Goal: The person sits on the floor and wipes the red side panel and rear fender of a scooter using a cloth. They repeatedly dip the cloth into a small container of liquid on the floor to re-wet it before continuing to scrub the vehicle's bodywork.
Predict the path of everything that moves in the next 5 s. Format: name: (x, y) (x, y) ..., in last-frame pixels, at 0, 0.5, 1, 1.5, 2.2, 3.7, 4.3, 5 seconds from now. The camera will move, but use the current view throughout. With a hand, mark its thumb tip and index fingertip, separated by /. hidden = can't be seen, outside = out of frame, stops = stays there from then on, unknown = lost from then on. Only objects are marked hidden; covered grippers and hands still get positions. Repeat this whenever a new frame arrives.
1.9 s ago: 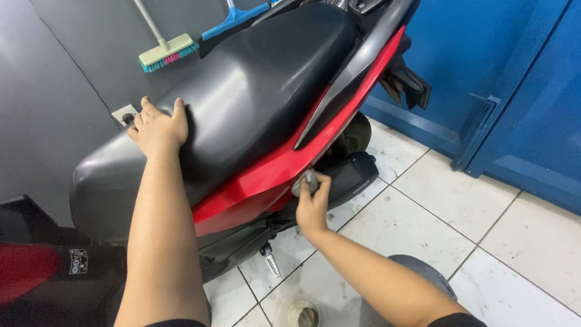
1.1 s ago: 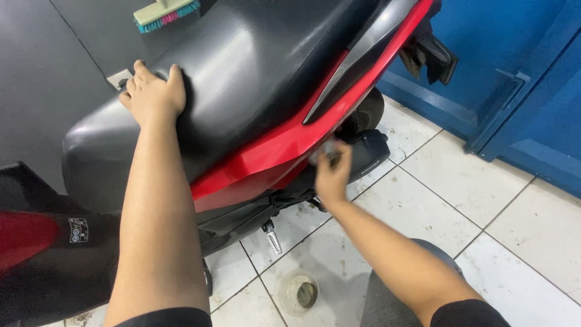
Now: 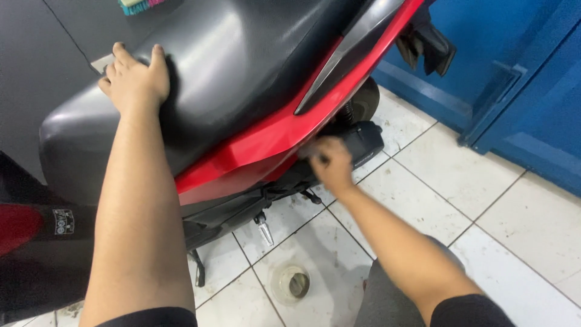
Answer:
gray cloth: (310, 152) (289, 170) (296, 169) (277, 181) (296, 167) (282, 181) (281, 178) (274, 180)
left hand: (155, 47)/(117, 47) (128, 56)/(75, 45) (239, 217)/(240, 213) (269, 221)/(270, 202) (271, 240)/(264, 229) (274, 188)/(272, 183) (285, 175)/(281, 177) (282, 178)/(270, 185)
right hand: (316, 155)/(311, 149) (290, 172)/(289, 166) (293, 172)/(296, 163) (274, 187)/(279, 178) (295, 170)/(297, 163) (284, 175)/(292, 167) (293, 173)/(289, 174) (293, 175)/(289, 184)

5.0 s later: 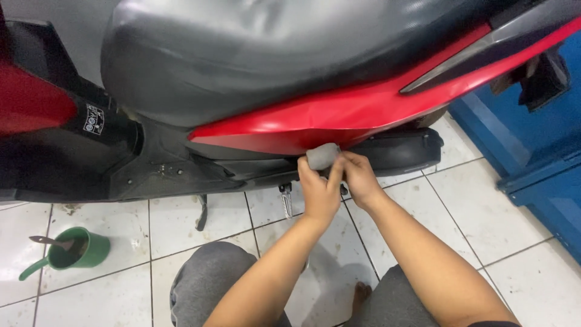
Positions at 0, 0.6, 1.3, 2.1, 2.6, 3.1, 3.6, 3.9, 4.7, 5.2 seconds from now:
gray cloth: (322, 156) (317, 149) (236, 139) (210, 136) (193, 139) (198, 137) (197, 136) (219, 132) (294, 116) (291, 112)
left hand: (339, 158)/(321, 161) (313, 156)/(309, 149) (243, 146)/(222, 138) (208, 142)/(199, 132) (193, 145)/(185, 141) (201, 142)/(183, 136) (200, 142)/(188, 132) (219, 139)/(208, 127) (290, 124)/(288, 110) (289, 119)/(287, 106)
right hand: (338, 158)/(331, 165) (316, 188)/(317, 187) (316, 210)/(319, 198) (332, 227)/(335, 217) (314, 226)/(320, 212) (308, 225)/(316, 211) (314, 229)/(321, 215) (318, 229)/(323, 215) (327, 236)/(332, 219) (334, 241)/(337, 223)

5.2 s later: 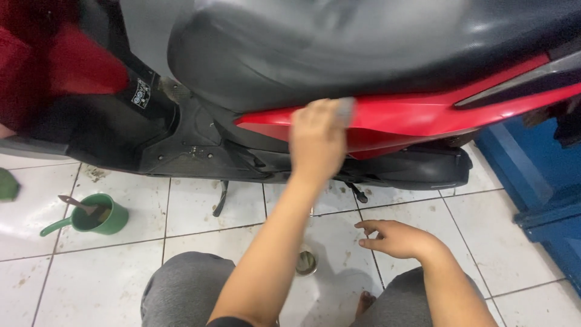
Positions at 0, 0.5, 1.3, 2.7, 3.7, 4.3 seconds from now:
gray cloth: (343, 112) (339, 114) (331, 119) (430, 122) (305, 224) (279, 283)
left hand: (339, 118)/(340, 105) (335, 123)/(335, 107) (270, 104)/(265, 75) (261, 93)/(231, 67) (318, 221)/(299, 214) (283, 269)/(277, 274)
right hand: (359, 243)/(362, 227) (356, 240)/(357, 225) (334, 129)/(326, 119) (421, 139)/(424, 124) (312, 234)/(317, 225) (300, 265)/(305, 255)

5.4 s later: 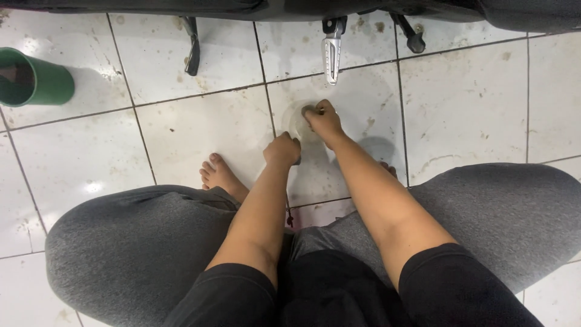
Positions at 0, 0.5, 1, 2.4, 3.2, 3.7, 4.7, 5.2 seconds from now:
left hand: (295, 141)/(289, 143) (289, 131)/(284, 133) (290, 132)/(286, 134) (290, 136)/(289, 138) (287, 135)/(287, 136) stops
right hand: (308, 116)/(312, 111) (308, 130)/(303, 122) (309, 130)/(308, 115) (303, 120)/(306, 114) (304, 123)/(305, 118) (302, 124)/(302, 119) stops

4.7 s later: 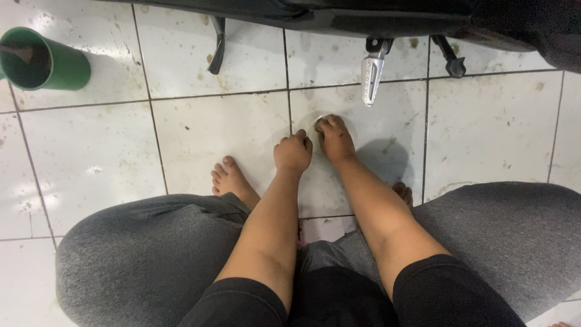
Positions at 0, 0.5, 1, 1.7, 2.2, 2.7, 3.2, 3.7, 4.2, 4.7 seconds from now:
gray cloth: hidden hidden hidden hidden hidden hidden (228, 132) (235, 134) (252, 131) (252, 129)
round brownish sponge pad: (320, 127) (320, 131) (320, 130) (319, 131) (315, 137) (307, 121) (382, 23) outside outside outside
left hand: (307, 141)/(305, 144) (304, 141)/(303, 144) (301, 137)/(299, 141) (295, 134)/(292, 130) (285, 130)/(283, 133) (279, 105)/(281, 109) (246, 101)/(230, 92) (277, 139)/(248, 98) (295, 133)/(258, 87) (296, 129)/(257, 86)
right hand: (320, 133)/(319, 129) (321, 131)/(319, 131) (318, 131)/(317, 130) (313, 135)/(313, 127) (311, 124)/(308, 126) (306, 106)/(303, 107) (350, 0)/outside outside outside outside

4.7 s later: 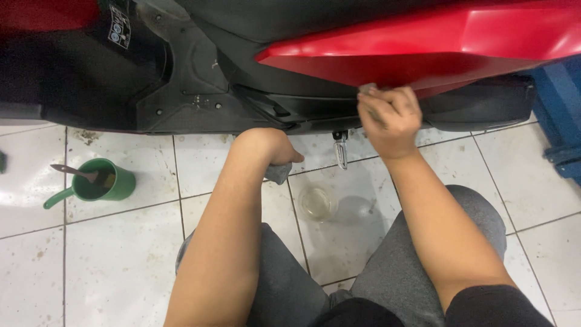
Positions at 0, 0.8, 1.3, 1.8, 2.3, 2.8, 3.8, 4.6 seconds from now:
gray cloth: (278, 173) (289, 176) (298, 170) (297, 170) (290, 175) (286, 177) (283, 179) (282, 181)
round brownish sponge pad: (370, 100) (378, 98) (340, 85) (310, 68) (313, 80) (270, 69) (347, 88) (352, 85)
left hand: (303, 164)/(277, 152) (322, 175)/(291, 163) (323, 166)/(300, 152) (318, 158)/(300, 151) (312, 165)/(295, 157) (309, 168)/(289, 153) (307, 168)/(285, 155) (304, 170)/(282, 162)
right hand: (363, 91)/(360, 96) (372, 87)/(367, 94) (334, 81)/(329, 85) (308, 62)/(301, 69) (310, 75)/(303, 82) (265, 68)/(264, 78) (338, 83)/(338, 90) (347, 79)/(343, 89)

